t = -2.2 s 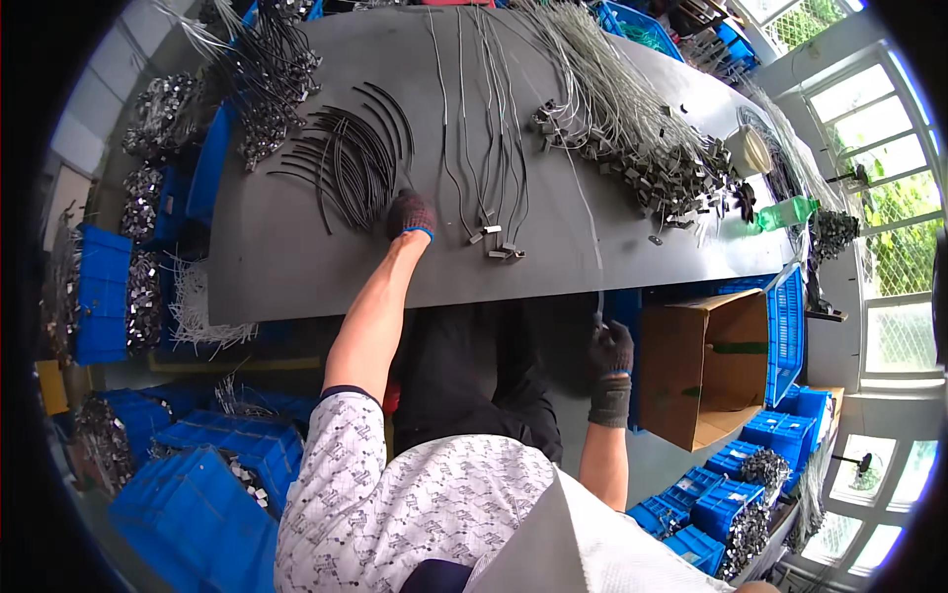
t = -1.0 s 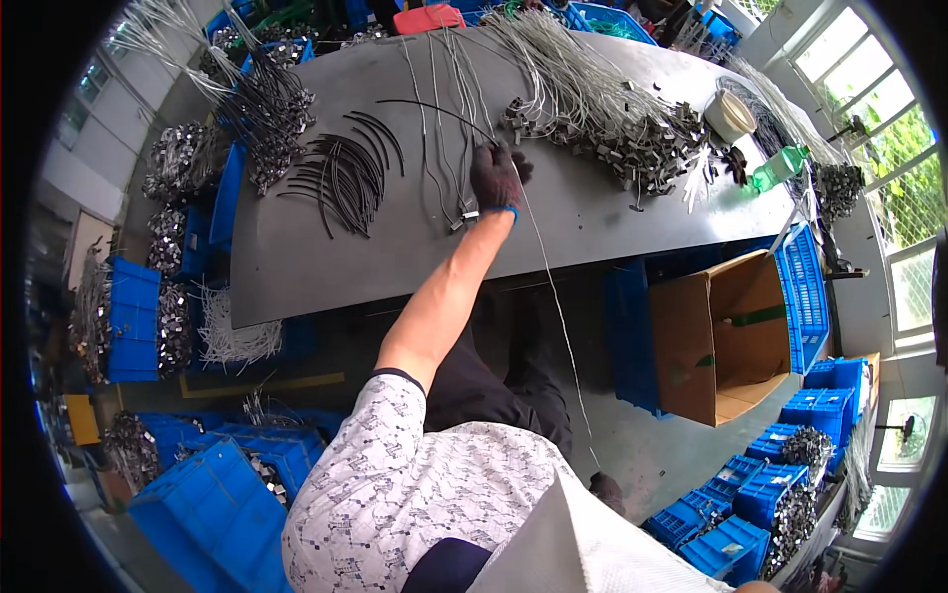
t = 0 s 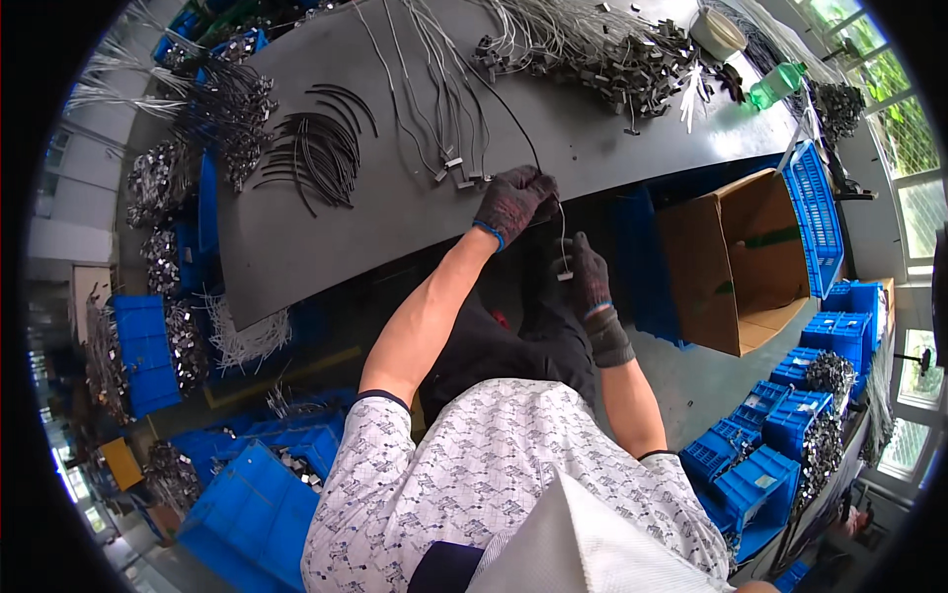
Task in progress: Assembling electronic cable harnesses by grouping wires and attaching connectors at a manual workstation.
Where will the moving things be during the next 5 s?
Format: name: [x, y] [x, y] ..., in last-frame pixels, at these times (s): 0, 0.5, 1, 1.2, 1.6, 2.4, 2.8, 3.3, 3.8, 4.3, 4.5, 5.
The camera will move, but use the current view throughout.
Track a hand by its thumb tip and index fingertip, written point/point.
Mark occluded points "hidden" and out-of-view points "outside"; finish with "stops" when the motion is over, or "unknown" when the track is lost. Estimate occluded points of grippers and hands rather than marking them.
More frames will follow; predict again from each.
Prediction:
white wire with metal connector: [512, 116] [491, 124] [462, 112] [457, 83] [454, 75] stops
black sleeve tube: [510, 111] [499, 133] [481, 134] [473, 118] stops
white wire with metal connector: hidden hidden hidden hidden hidden [523, 60] [527, 87] [522, 160] [559, 185] [552, 197] [554, 211] [559, 226]
black sleeve tube: hidden hidden hidden hidden hidden hidden hidden hidden [371, 113] [402, 134] [503, 157] [487, 98]
black sleeve tube: hidden hidden hidden hidden hidden [348, 118] [360, 115] [337, 124] [359, 107] [368, 152] stops
left hand: [551, 180]/[553, 190] [535, 177]/[539, 184] [516, 179]/[513, 190] [467, 141]/[454, 149] [377, 122]/[366, 129] [387, 164]/[389, 169] [390, 172]/[385, 182] [356, 141]/[351, 141] [398, 125]/[395, 131] [459, 157]/[464, 161] [545, 205]/[547, 211] [529, 132]/[528, 127]
right hand: [575, 238]/[557, 246] [548, 251]/[563, 212] [544, 205]/[534, 201] [554, 166]/[548, 168] [549, 74]/[558, 59] [558, 110]/[569, 111] [583, 184]/[585, 187] [625, 342]/[628, 336] [635, 392]/[635, 391] [625, 401]/[622, 399] [624, 409]/[626, 411] [617, 430]/[616, 432]

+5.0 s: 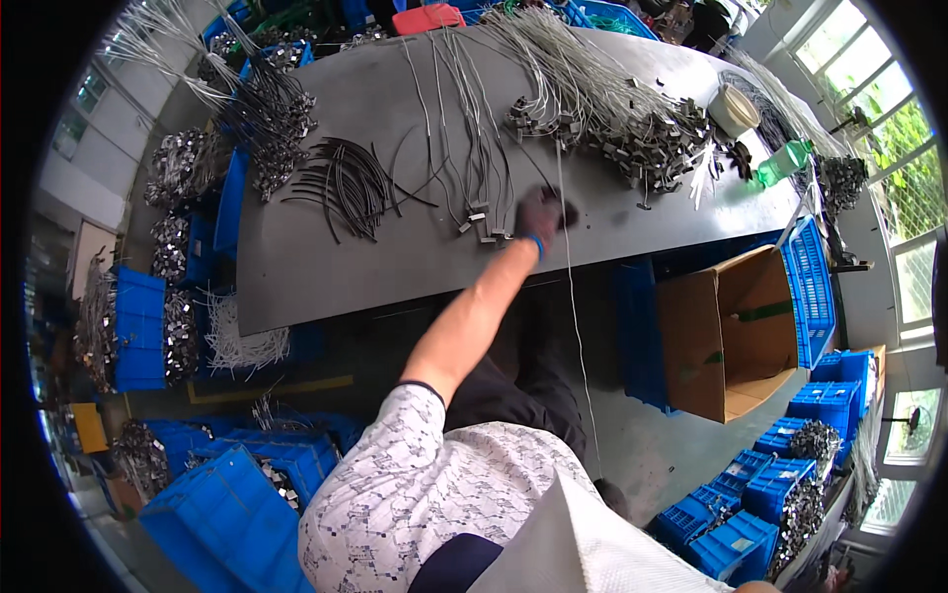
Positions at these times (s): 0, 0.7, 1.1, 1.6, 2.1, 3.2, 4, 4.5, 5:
white wire with metal connector: [572, 289] [552, 278] [555, 253] [501, 194] [504, 172] [491, 130] stops
black sleeve tube: [530, 160] [525, 171] [519, 169] [472, 149] [508, 177] [497, 175] stops
white wire with metal connector: hidden hidden hidden hidden hidden [563, 93] [586, 111] [599, 195] [600, 261]
black sleeve tube: hidden hidden hidden hidden hidden hidden [382, 172] [408, 199] [534, 196]
left hand: [562, 198]/[561, 193] [541, 209]/[540, 208] [551, 223]/[550, 235] [497, 187]/[509, 195] [527, 209]/[529, 215] [374, 212]/[366, 214] [391, 212]/[386, 209] [422, 245]/[419, 244] [557, 241]/[558, 242]
right hand: [598, 487]/[597, 490] [602, 449]/[602, 451] [597, 408]/[595, 404] [543, 295]/[541, 293] [543, 295]/[542, 289] [567, 151]/[573, 147] [589, 176]/[601, 184] [612, 344]/[615, 334] [611, 460]/[608, 457]

